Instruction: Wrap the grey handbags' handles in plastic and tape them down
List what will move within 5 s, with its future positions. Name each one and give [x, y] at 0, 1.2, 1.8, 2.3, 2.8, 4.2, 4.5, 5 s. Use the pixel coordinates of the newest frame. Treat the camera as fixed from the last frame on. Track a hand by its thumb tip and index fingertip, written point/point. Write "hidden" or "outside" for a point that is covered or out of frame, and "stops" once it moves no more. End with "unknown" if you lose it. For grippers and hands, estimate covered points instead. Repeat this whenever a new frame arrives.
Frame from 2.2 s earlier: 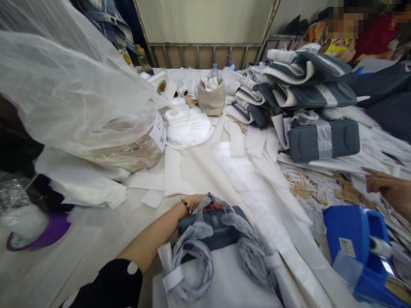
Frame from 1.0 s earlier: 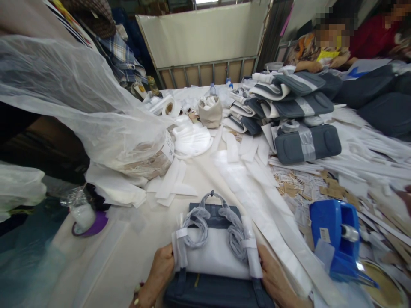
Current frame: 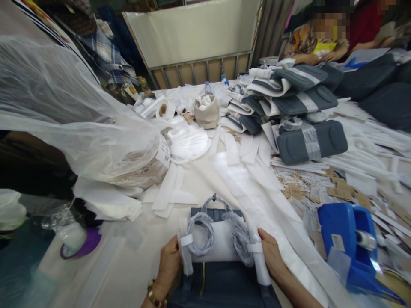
grey handbag with plastic-wrapped handles: [222, 261] [221, 262] [221, 264] [222, 268] [222, 275] [220, 276] [219, 272] [220, 278]
right hand: [252, 234]/[248, 237] [243, 271]/[236, 240] [248, 259]/[248, 270] [260, 283]/[253, 280] unknown

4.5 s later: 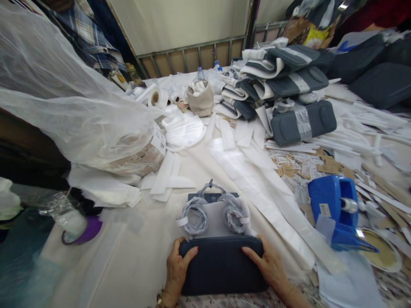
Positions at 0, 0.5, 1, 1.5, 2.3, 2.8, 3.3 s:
grey handbag with plastic-wrapped handles: [218, 244] [220, 249] [219, 261] [215, 257] [217, 242] [219, 220] [220, 227]
left hand: [195, 245]/[187, 241] [195, 243]/[187, 238] [193, 257]/[182, 246] [189, 237]/[183, 222] [214, 217]/[222, 205] [216, 204]/[220, 198] [219, 203]/[221, 205]
right hand: [246, 246]/[251, 240] [245, 243]/[252, 235] [248, 255]/[253, 238] [250, 260]/[240, 246] [251, 253]/[239, 242] [247, 247]/[246, 241] [395, 261]/[377, 249]

